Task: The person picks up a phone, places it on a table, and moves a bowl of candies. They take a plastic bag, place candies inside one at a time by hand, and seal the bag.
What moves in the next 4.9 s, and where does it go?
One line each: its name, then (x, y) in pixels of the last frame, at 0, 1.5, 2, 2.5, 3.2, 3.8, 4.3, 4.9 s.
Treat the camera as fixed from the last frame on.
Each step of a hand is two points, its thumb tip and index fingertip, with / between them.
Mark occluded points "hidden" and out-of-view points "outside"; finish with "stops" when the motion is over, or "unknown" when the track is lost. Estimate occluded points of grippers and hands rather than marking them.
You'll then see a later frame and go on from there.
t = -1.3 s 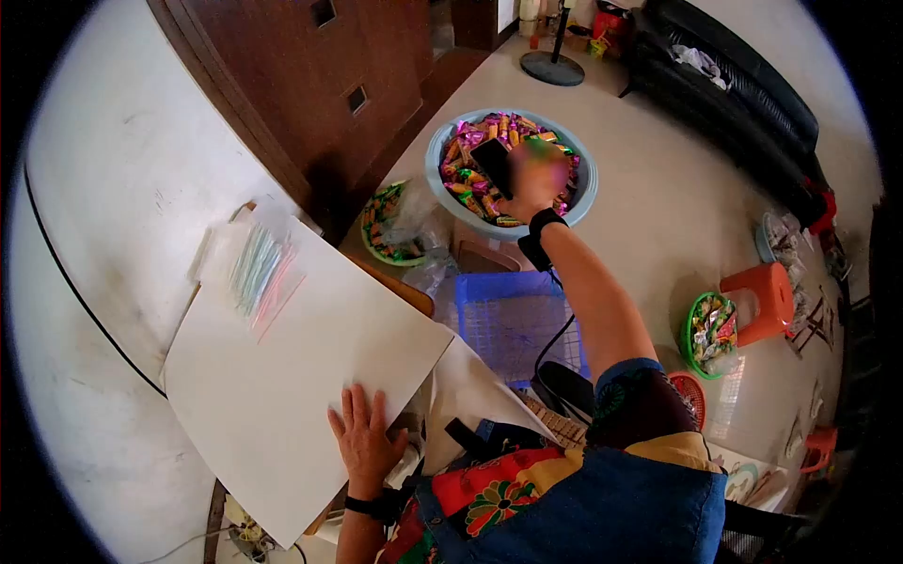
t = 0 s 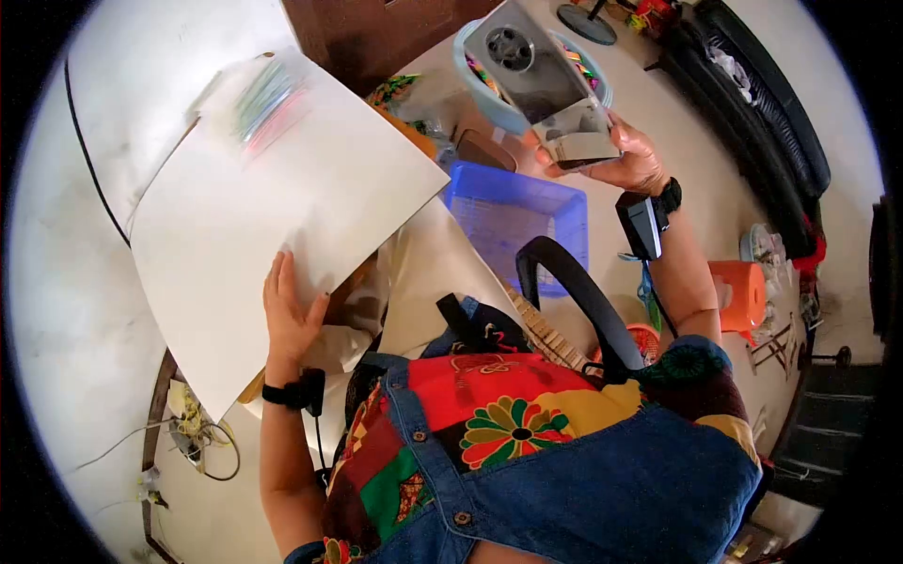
smartphone: (533, 78) (316, 215) (333, 207) stops
light blue bowl of candies: (525, 78) (525, 78) (525, 78) (531, 75) (528, 78) (204, 159) (190, 138) (180, 143)
left hand: (319, 294)/(288, 252) (381, 279)/(375, 239) (354, 305)/(343, 263) (349, 315)/(330, 271) (338, 317)/(310, 268) (171, 301)/(153, 288) (128, 292)/(119, 290) (137, 287)/(137, 315)
right hand: (623, 133)/(543, 96) (355, 215)/(346, 194) (383, 222)/(362, 168) (546, 100)/(531, 106) (553, 140)/(547, 123) (326, 137)/(306, 119) (270, 124)/(251, 110) (500, 379)/(473, 368)

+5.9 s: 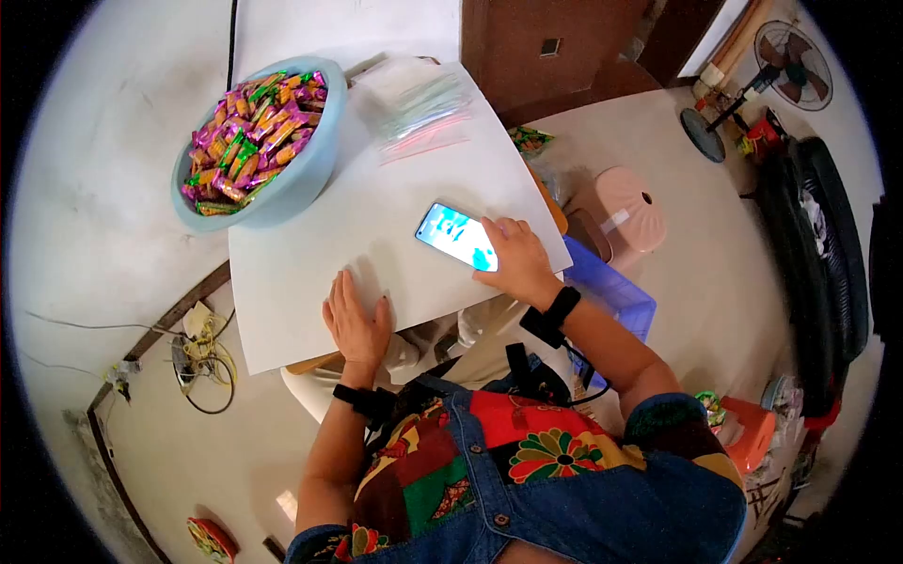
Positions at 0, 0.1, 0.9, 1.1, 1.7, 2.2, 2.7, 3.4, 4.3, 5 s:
smartphone: (460, 237) (457, 235) (449, 227) (452, 227) (449, 228) (448, 228) (492, 200) (630, 209) stops
left hand: (380, 302)/(345, 271) (380, 300)/(345, 271) (379, 300)/(345, 271) (385, 301)/(348, 273) (381, 300)/(346, 271) (381, 300)/(345, 270) (377, 299)/(350, 270) (373, 299)/(355, 274) (383, 301)/(361, 275) (384, 302)/(363, 276)
right hand: (483, 275)/(488, 222) (472, 268)/(477, 218) (449, 253)/(455, 207) (453, 253)/(459, 207) (448, 258)/(459, 203) (451, 256)/(461, 199) (502, 227)/(514, 178) (624, 220)/(641, 208) (449, 82)/(443, 75) (422, 84)/(417, 88)

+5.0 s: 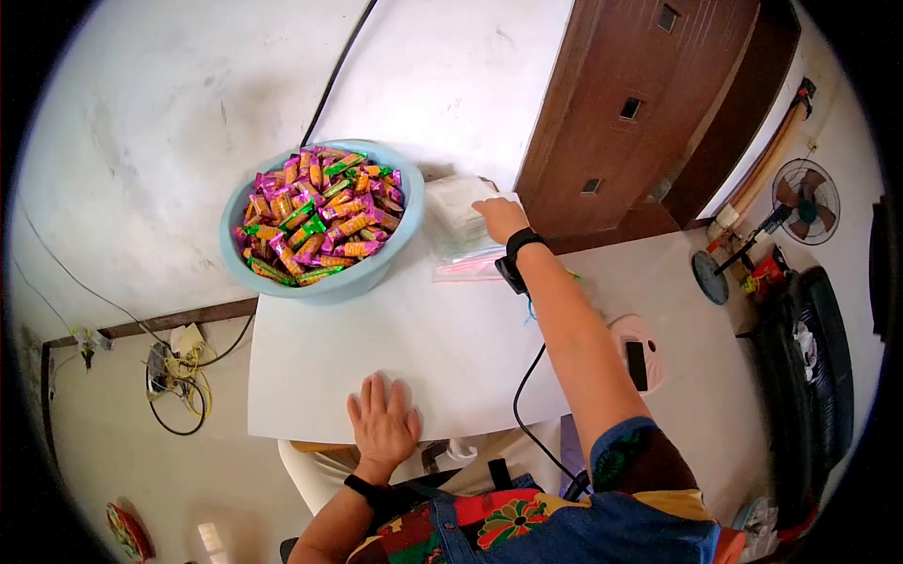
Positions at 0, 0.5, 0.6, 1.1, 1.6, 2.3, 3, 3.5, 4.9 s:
clear zip plastic bag: hidden hidden hidden hidden hidden (453, 231) (467, 240) (456, 382) (464, 394)
right hand: (488, 214)/(481, 216) (490, 198)/(489, 202) (495, 194)/(494, 196) (495, 211)/(495, 213) (488, 206)/(488, 210) (478, 222)/(476, 220) (493, 242)/(499, 241) (458, 394)/(471, 392) (475, 406)/(469, 413)

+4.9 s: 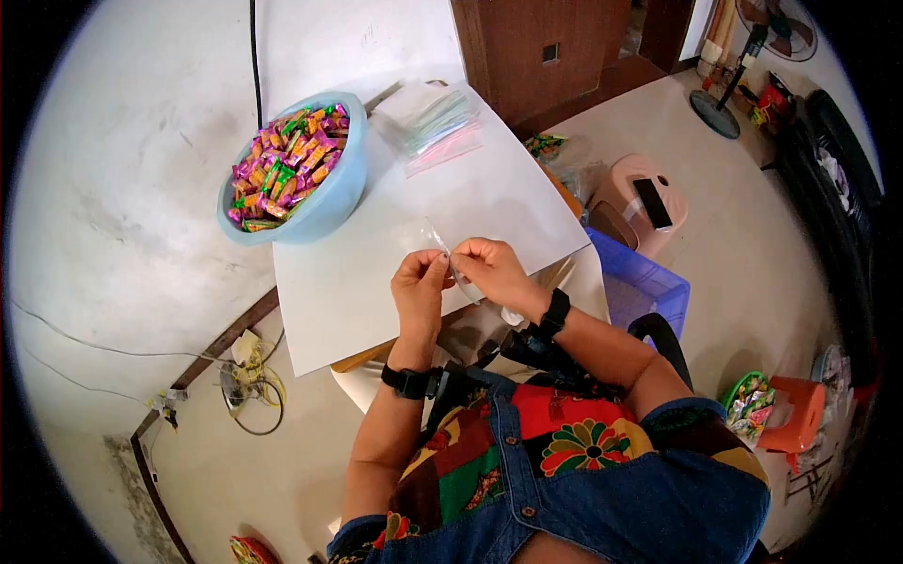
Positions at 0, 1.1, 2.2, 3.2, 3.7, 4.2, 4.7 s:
left hand: (441, 255)/(441, 256) (442, 273)/(437, 272) (413, 273)/(411, 276) (422, 264)/(422, 263) (346, 222)/(332, 210) (275, 215)/(263, 199) (276, 238)/(268, 227)
right hand: (454, 257)/(453, 267) (450, 283)/(446, 285) (462, 246)/(467, 255) (471, 263)/(469, 260) (475, 267)/(466, 259) (473, 270)/(470, 262) (472, 267)/(473, 266)

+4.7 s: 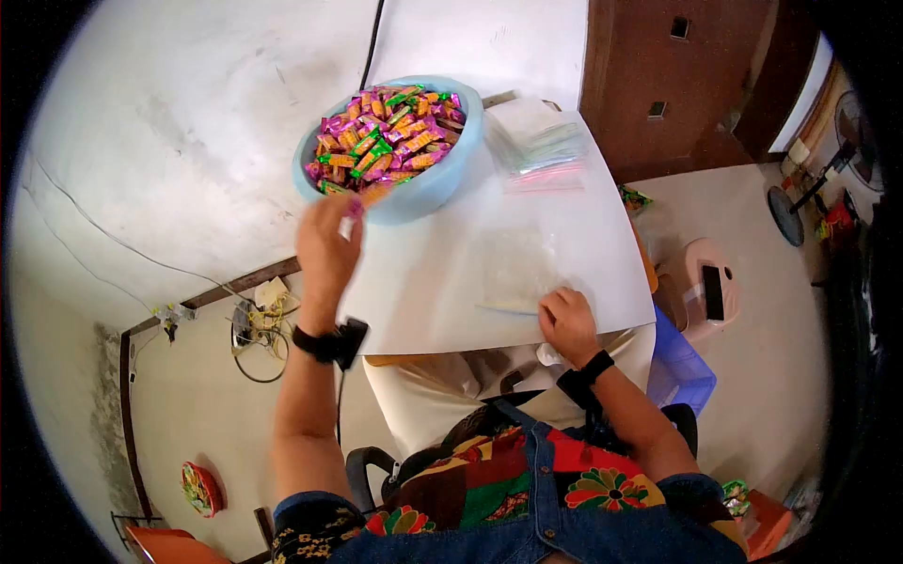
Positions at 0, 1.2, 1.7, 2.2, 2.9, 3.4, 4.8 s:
clear zip plastic bag: (516, 272) (538, 258) (537, 262) (540, 266) (546, 253) (624, 231) (559, 246)
purple and orange wrapped candy: (370, 197) (483, 267) stops
purple and orange wrapped candy: hidden hidden (448, 269) (468, 280) stops
left hand: (360, 215)/(355, 201) (375, 171)/(362, 175) (443, 279)/(434, 282) (353, 312)/(331, 307) (358, 323)/(339, 322) (360, 325)/(339, 322) (324, 204)/(312, 185)
right hand: (545, 309)/(546, 308) (559, 297)/(561, 295) (555, 304)/(557, 299) (559, 303)/(561, 302) (578, 281)/(580, 279) (643, 266)/(648, 260) (586, 280)/(588, 279)

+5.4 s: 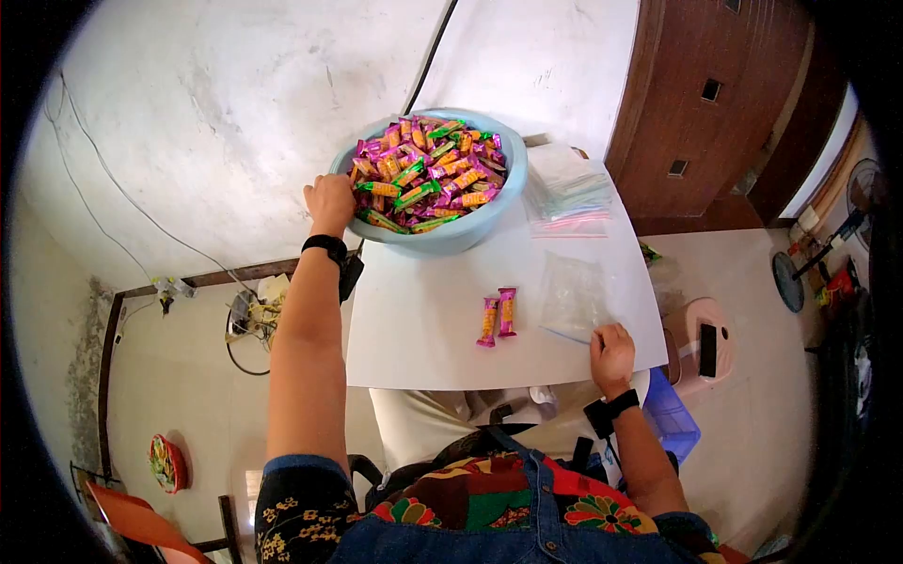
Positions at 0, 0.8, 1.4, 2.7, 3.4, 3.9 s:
purple and orange wrapped candy: hidden (355, 178) (466, 319) hidden hidden (484, 310)
purple and orange wrapped candy: hidden hidden (337, 331) (337, 331) (356, 346) (316, 311)
left hand: (343, 190)/(346, 188) (340, 191)/(341, 191) (450, 332)/(445, 325) (357, 342)/(348, 331) (373, 359)/(367, 354) (326, 325)/(324, 317)
right hand: (596, 337)/(598, 336) (596, 337)/(598, 334) (596, 337)/(599, 334) (662, 346)/(673, 339) (623, 340)/(631, 341) (608, 340)/(610, 341)

